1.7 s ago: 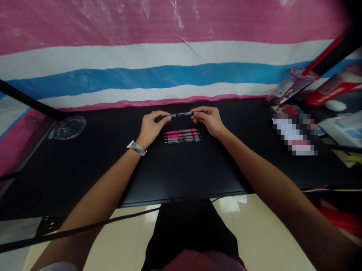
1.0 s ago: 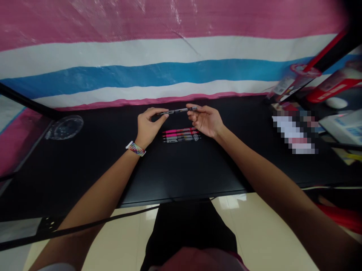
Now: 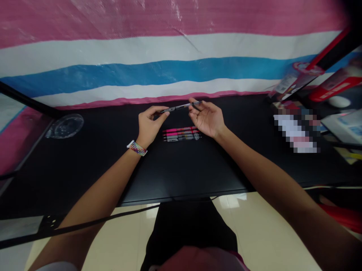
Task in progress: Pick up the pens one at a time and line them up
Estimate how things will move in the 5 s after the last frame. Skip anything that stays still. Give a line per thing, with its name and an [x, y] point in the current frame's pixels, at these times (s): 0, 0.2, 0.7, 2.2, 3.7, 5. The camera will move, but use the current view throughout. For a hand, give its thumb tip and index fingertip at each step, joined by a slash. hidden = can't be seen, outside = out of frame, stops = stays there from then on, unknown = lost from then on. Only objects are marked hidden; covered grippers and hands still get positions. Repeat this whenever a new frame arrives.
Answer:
black and grey gel pen: [179, 107] [179, 108] [178, 107] [180, 126] stops
black and grey gel pen: [183, 139] [183, 139] [183, 139] [183, 139] [177, 115] [176, 113]
left hand: [170, 112]/[169, 109] [170, 112]/[168, 109] [170, 112]/[169, 110] [171, 123]/[172, 127] [171, 116]/[172, 116] [171, 113]/[167, 113]
right hand: [199, 100]/[189, 104] [197, 101]/[189, 103] [196, 100]/[189, 103] [190, 122]/[188, 124] [192, 113]/[190, 112] [188, 112]/[187, 109]

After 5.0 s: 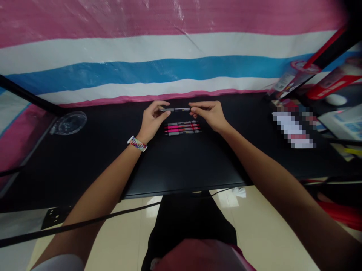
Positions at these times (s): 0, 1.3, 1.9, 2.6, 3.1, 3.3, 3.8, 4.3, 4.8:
left hand: [173, 109]/[169, 111] [163, 108]/[163, 106] [168, 110]/[168, 110] [170, 111]/[167, 100] [171, 114]/[171, 112] [170, 113]/[171, 110] [171, 112]/[171, 109] [171, 112]/[171, 109] [166, 105]/[167, 119]
right hand: [189, 109]/[188, 107] [197, 104]/[196, 102] [193, 108]/[192, 105] [192, 109]/[191, 105] [192, 109]/[190, 106] [192, 110]/[191, 106] [198, 103]/[191, 102] [194, 101]/[189, 100] [191, 107]/[188, 104]

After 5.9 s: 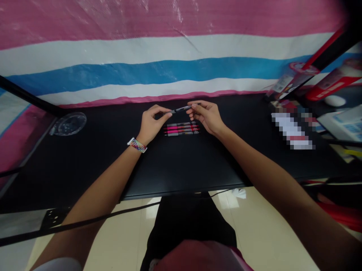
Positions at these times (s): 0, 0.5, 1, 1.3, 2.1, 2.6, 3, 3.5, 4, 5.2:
black and grey gel pen: [179, 110] [180, 115] [181, 122] stops
black and grey gel pen: [182, 133] [182, 133] [182, 133] [182, 133] [182, 133] [182, 133] [180, 135] [180, 133] [181, 113] [181, 113]
left hand: [172, 114]/[171, 112] [172, 119]/[173, 117] [171, 122]/[173, 122] [170, 122]/[173, 123] [169, 121]/[173, 122] [168, 120]/[173, 122] [167, 118]/[172, 122] [170, 115]/[173, 118] [173, 115]/[171, 116] [170, 114]/[170, 121]
right hand: [190, 104]/[189, 105] [191, 113]/[189, 112] [191, 120]/[189, 121] [193, 120]/[189, 122] [195, 121]/[188, 122] [194, 118]/[188, 120] [179, 136]/[179, 139] [179, 135]/[176, 136] [194, 105]/[192, 110] [191, 114]/[194, 110]

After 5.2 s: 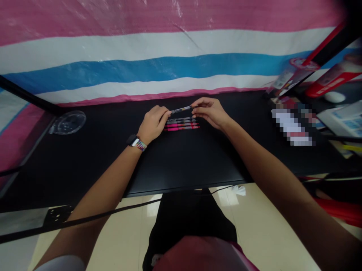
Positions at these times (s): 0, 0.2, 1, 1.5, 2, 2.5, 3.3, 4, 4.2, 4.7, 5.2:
black and grey gel pen: [181, 110] [181, 111] [180, 108] [179, 106] stops
left hand: [170, 112]/[170, 118] [170, 111]/[166, 123] [166, 104]/[165, 120] [165, 104]/[164, 113] [162, 104]/[161, 102] [164, 106]/[164, 103] [168, 106]/[164, 96] [170, 109]/[169, 109] stops
right hand: [191, 112]/[193, 107] [191, 111]/[193, 106] [193, 106]/[194, 104] [193, 106]/[195, 103] [198, 103]/[198, 100] [198, 102]/[199, 99] [193, 104]/[194, 102] [194, 105]/[195, 102] [197, 102]/[190, 99] [197, 102]/[188, 101] [198, 97]/[190, 97]

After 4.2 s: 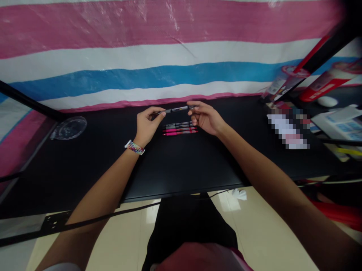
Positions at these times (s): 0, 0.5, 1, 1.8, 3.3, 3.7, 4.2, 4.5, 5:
black and grey gel pen: [177, 109] [177, 111] [178, 110] [179, 110] [178, 124] stops
pink gel pen: [180, 133] [180, 133] [180, 133] [180, 133] [178, 134] [178, 137] [178, 120] stops
left hand: [166, 113]/[166, 112] [167, 114]/[167, 113] [169, 114]/[168, 113] [169, 114]/[168, 112] [167, 121]/[169, 122] [167, 118]/[168, 120] [174, 119]/[171, 122] [170, 117]/[168, 118] [169, 115]/[166, 125]
right hand: [194, 108]/[188, 105] [194, 108]/[186, 106] [195, 103]/[188, 103] [195, 100]/[188, 106] [181, 128]/[181, 131] [178, 138]/[177, 137] [182, 118]/[183, 116] [188, 113]/[188, 111] [187, 116]/[189, 112]

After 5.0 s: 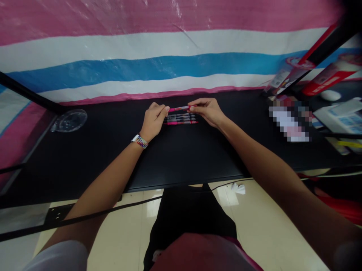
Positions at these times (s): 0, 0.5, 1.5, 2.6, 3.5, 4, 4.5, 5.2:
pink gel pen: [180, 108] [180, 107] [177, 103] [179, 105] [178, 104] [180, 105] [179, 101] [180, 102]
left hand: [170, 107]/[167, 118] [167, 104]/[167, 114] [168, 104]/[163, 103] [164, 101]/[163, 112] [171, 107]/[167, 98] [169, 108]/[170, 106] stops
right hand: [189, 109]/[190, 105] [188, 107]/[191, 103] [190, 103]/[193, 101] [190, 107]/[192, 103] [190, 105]/[191, 101] [192, 105]/[192, 102] [199, 93]/[187, 97] [199, 93]/[189, 95]

